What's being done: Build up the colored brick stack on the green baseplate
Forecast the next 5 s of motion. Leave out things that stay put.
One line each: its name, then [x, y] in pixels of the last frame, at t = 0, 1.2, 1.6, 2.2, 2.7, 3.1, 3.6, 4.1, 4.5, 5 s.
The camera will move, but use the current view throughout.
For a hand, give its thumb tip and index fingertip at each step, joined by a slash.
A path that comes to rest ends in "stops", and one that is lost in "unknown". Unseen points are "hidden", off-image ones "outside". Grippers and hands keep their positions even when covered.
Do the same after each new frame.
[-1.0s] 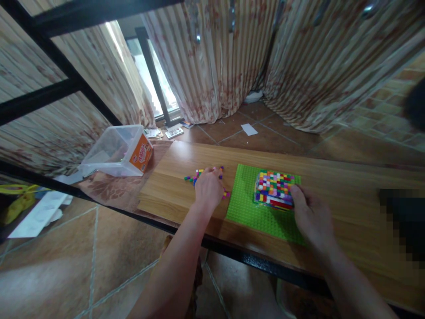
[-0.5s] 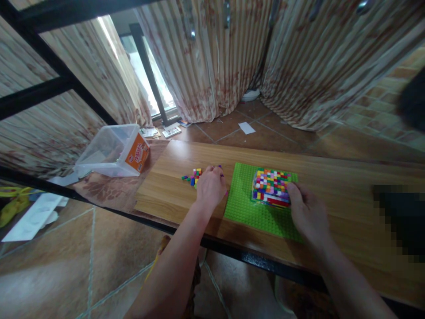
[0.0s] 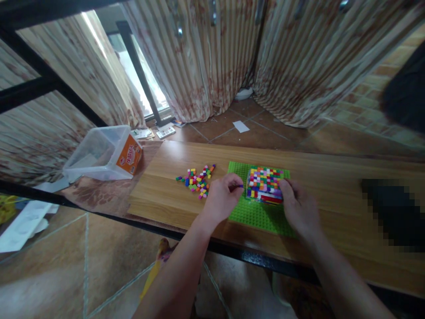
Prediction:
small dark purple brick: [239, 186] [247, 184] [248, 183] [249, 184] [251, 184] [251, 187] hidden hidden hidden hidden
left hand: [240, 189]/[243, 189] [247, 189]/[251, 184] [247, 188]/[251, 184] [249, 187]/[252, 186] [250, 187]/[253, 187] [239, 181]/[246, 184] [206, 182]/[212, 181] [214, 188]/[217, 191] [215, 187]/[218, 192] [219, 182]/[222, 186]

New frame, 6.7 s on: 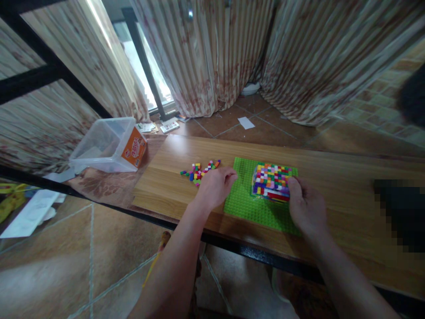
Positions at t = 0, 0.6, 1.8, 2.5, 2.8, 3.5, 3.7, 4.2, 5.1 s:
pink brick: [236, 176] [239, 179] [237, 178] [238, 179] [238, 180] [239, 181] [240, 181] [247, 183] [253, 187]
left hand: [234, 176]/[237, 182] [239, 178]/[239, 186] [234, 179]/[240, 181] [237, 180]/[240, 183] [237, 181]/[241, 184] [239, 182]/[242, 185] [240, 182]/[243, 185] [245, 183]/[249, 187] [251, 188]/[255, 191]

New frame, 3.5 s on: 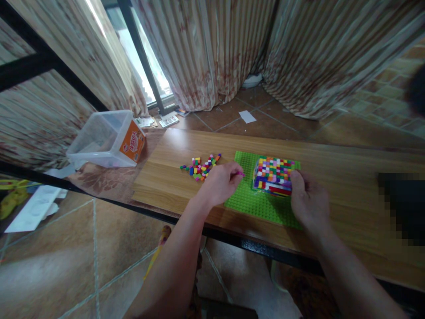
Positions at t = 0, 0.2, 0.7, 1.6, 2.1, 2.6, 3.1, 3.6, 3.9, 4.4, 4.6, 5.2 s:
pink brick: [240, 175] [241, 176] [248, 177] [255, 181] [257, 181] [258, 181] [260, 179] [260, 178] [260, 178] [261, 177] [257, 197] [257, 197]
left hand: [240, 176]/[243, 179] [241, 176]/[244, 179] [246, 177]/[250, 181] [252, 182]/[257, 185] [254, 182]/[259, 184] [257, 183]/[260, 185] [262, 182]/[261, 183] [260, 181]/[258, 181] [260, 179]/[257, 182] [262, 177]/[259, 182] [260, 175]/[257, 182] [260, 197]/[253, 197]

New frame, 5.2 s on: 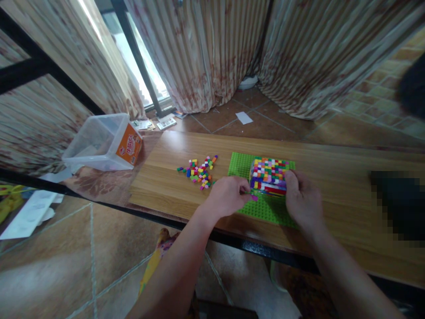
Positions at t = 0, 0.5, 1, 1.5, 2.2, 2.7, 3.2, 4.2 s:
pink brick: [254, 198] [255, 197] [256, 198] [255, 200] [254, 176] [257, 177] stops
left hand: [256, 198]/[250, 198] [255, 198]/[249, 199] [257, 199]/[253, 200] [253, 200]/[253, 202] [251, 179]/[252, 181] [254, 177]/[256, 180] stops
right hand: [289, 171]/[279, 175] [289, 171]/[278, 175] [288, 171]/[277, 175] [289, 171]/[279, 175] [288, 171]/[279, 174] [270, 174]/[279, 174] [265, 174]/[278, 174] [264, 175]/[276, 177]

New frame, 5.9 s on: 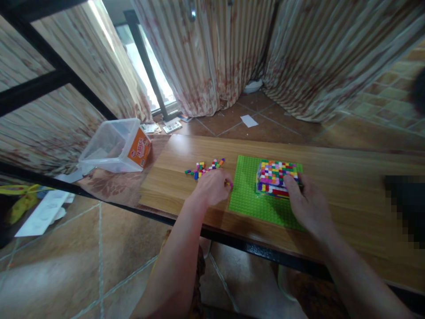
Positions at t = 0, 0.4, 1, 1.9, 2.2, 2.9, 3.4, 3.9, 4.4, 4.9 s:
small yellow-orange brick: hidden hidden [255, 180] [260, 180] [261, 181] [263, 178] [263, 178] [262, 178] [260, 175] [259, 175]
left hand: [228, 187]/[232, 188] [226, 184]/[230, 187] [255, 184]/[260, 179] [259, 183]/[267, 169] [259, 183]/[267, 169] [263, 181]/[265, 171] [265, 182]/[264, 176] [265, 182]/[263, 177] [260, 177]/[264, 177] [257, 178]/[263, 178]

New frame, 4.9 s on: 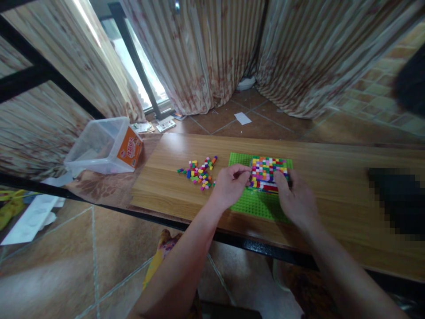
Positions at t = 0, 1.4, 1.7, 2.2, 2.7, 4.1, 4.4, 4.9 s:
left hand: [249, 174]/[254, 175] [257, 179]/[255, 175] [257, 178]/[255, 175] [257, 178]/[255, 176] [256, 177]/[256, 176] [235, 173]/[241, 171] [211, 176]/[216, 173] [212, 185]/[219, 187]

